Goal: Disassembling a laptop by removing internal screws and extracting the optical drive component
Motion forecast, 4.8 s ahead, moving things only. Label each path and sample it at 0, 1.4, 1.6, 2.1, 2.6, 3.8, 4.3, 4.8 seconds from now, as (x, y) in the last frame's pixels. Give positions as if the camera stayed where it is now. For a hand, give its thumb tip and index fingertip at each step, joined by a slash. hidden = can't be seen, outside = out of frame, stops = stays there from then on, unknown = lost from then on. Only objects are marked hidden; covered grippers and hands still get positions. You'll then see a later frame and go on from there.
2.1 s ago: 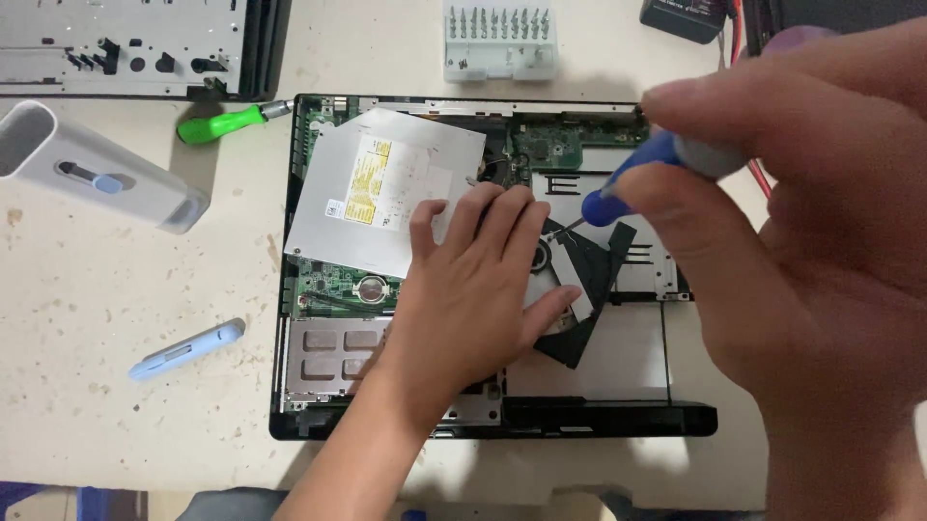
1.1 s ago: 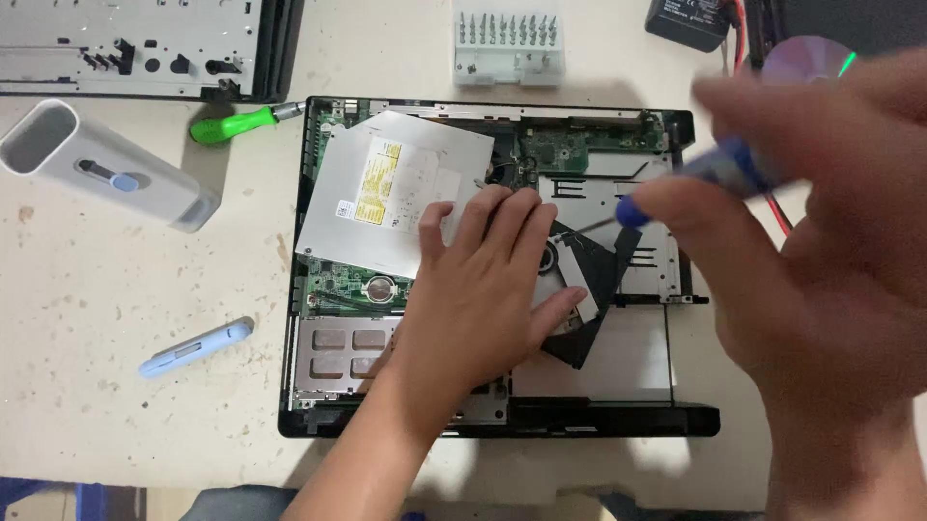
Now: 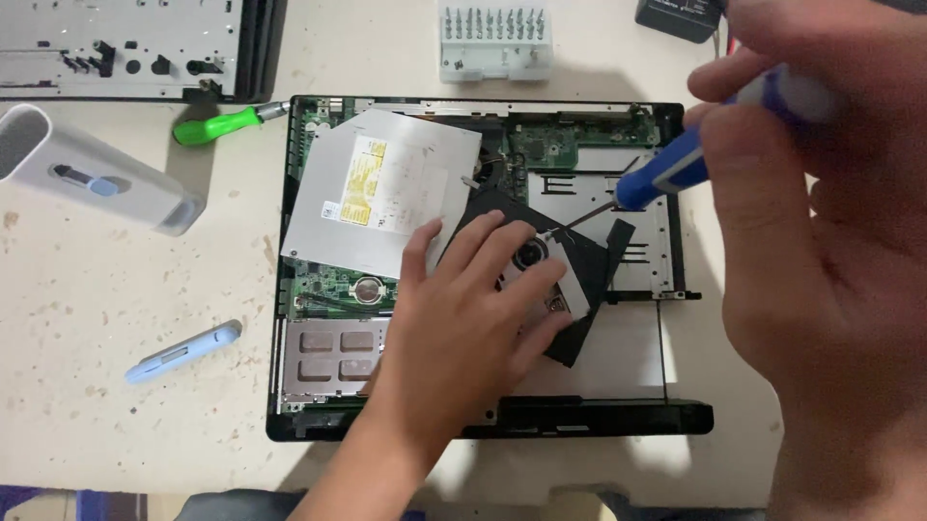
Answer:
blue-handled screwdriver: (662, 174) (636, 181) (623, 173) (632, 194) (628, 201) (627, 185) (626, 196) (700, 173)
right hand: (721, 145)/(793, 73) (705, 129)/(791, 47) (707, 145)/(797, 63) (716, 145)/(811, 61) (714, 164)/(813, 80) (692, 164)/(801, 76) (686, 168)/(802, 74) (781, 124)/(828, 93)

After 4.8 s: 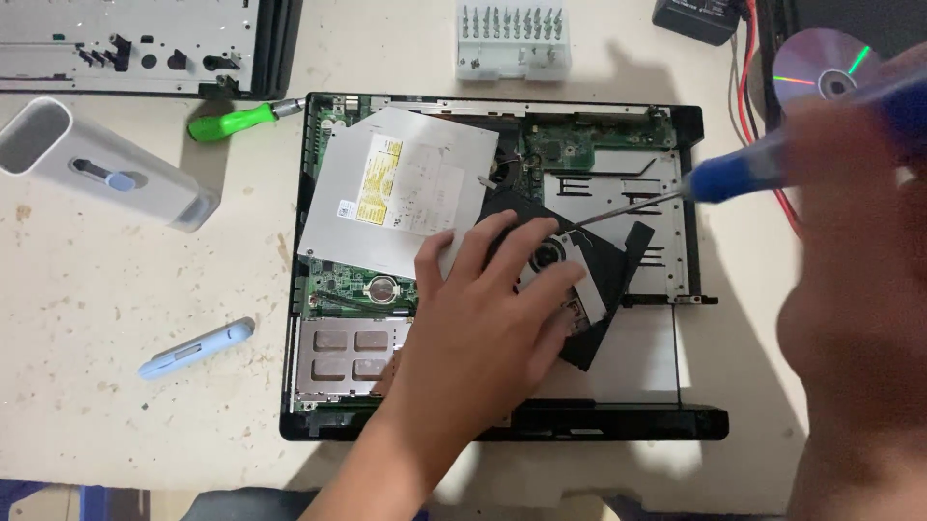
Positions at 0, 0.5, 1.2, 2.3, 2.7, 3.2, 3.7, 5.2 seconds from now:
blue-handled screwdriver: (724, 177) (673, 220) (684, 234) (662, 237) (653, 228) (659, 219) (668, 228) (595, 18)
black optical drive tray with spindle: (552, 275) (548, 275) (557, 273) (560, 278) (558, 276) (568, 271) (573, 276) (560, 277)
left hand: (561, 312)/(576, 273) (529, 330)/(515, 255) (547, 290)/(481, 213) (528, 285)/(532, 216) (516, 288)/(505, 266) (532, 283)/(497, 177) (516, 277)/(506, 190) (550, 257)/(559, 217)
right hand: (811, 129)/(859, 98) (606, 229)/(610, 222) (598, 266)/(601, 245) (594, 284)/(600, 245) (585, 283)/(590, 182) (582, 284)/(607, 159) (598, 251)/(621, 189) (574, 52)/(591, 67)

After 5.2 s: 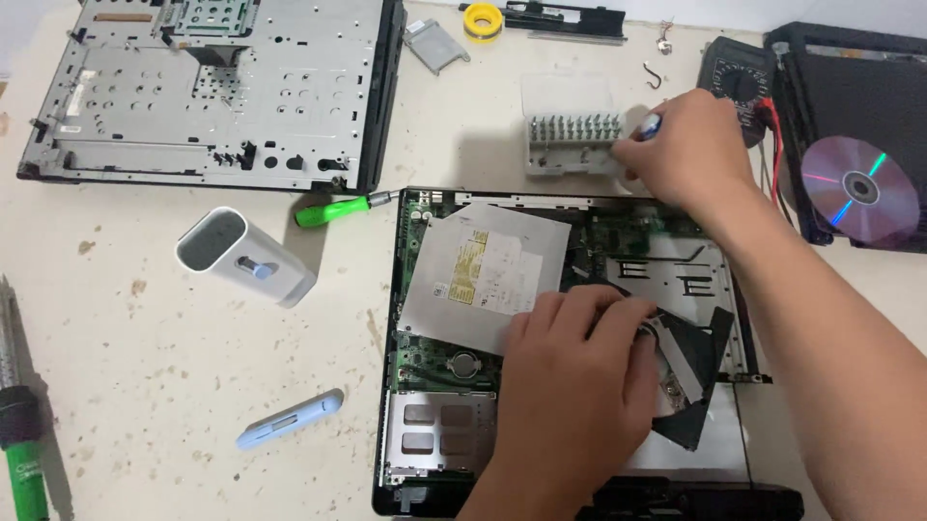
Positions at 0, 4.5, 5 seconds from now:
blue-handled screwdriver: (647, 129) outside outside
left hand: (645, 341)/(652, 306) (567, 99)/(580, 122) (559, 108)/(525, 89)
right hand: (628, 154)/(643, 167) outside outside

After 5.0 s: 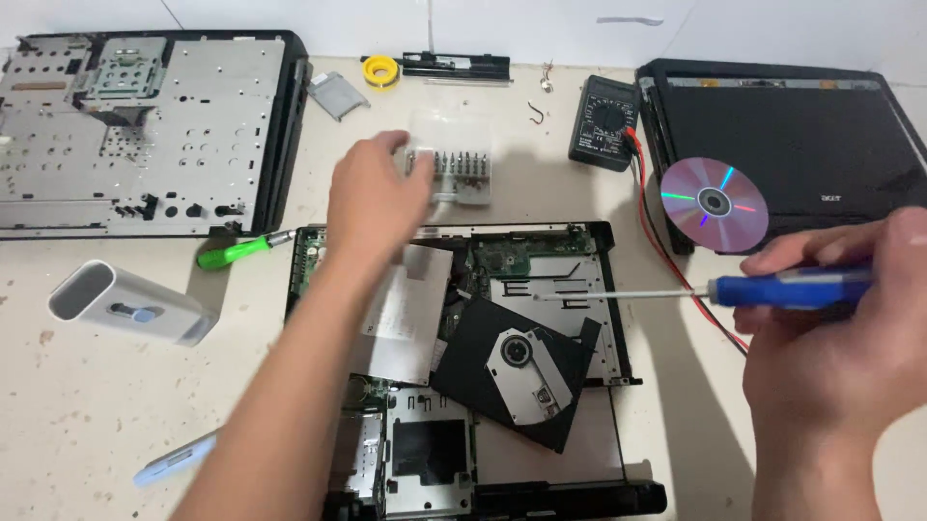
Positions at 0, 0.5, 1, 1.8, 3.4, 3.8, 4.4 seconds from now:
blue-handled screwdriver: (731, 291) (691, 455) (710, 351) (729, 348) hidden hidden (731, 381)
left hand: (425, 151)/(403, 135) (443, 380)/(490, 372) (491, 376)/(525, 363) (471, 356)/(489, 339) (483, 372)/(497, 359) (485, 370)/(497, 350) (487, 361)/(483, 338)
right hand: (899, 226)/(829, 265) (897, 457)/(805, 397) (802, 337)/(812, 314) (776, 316)/(775, 319) unknown

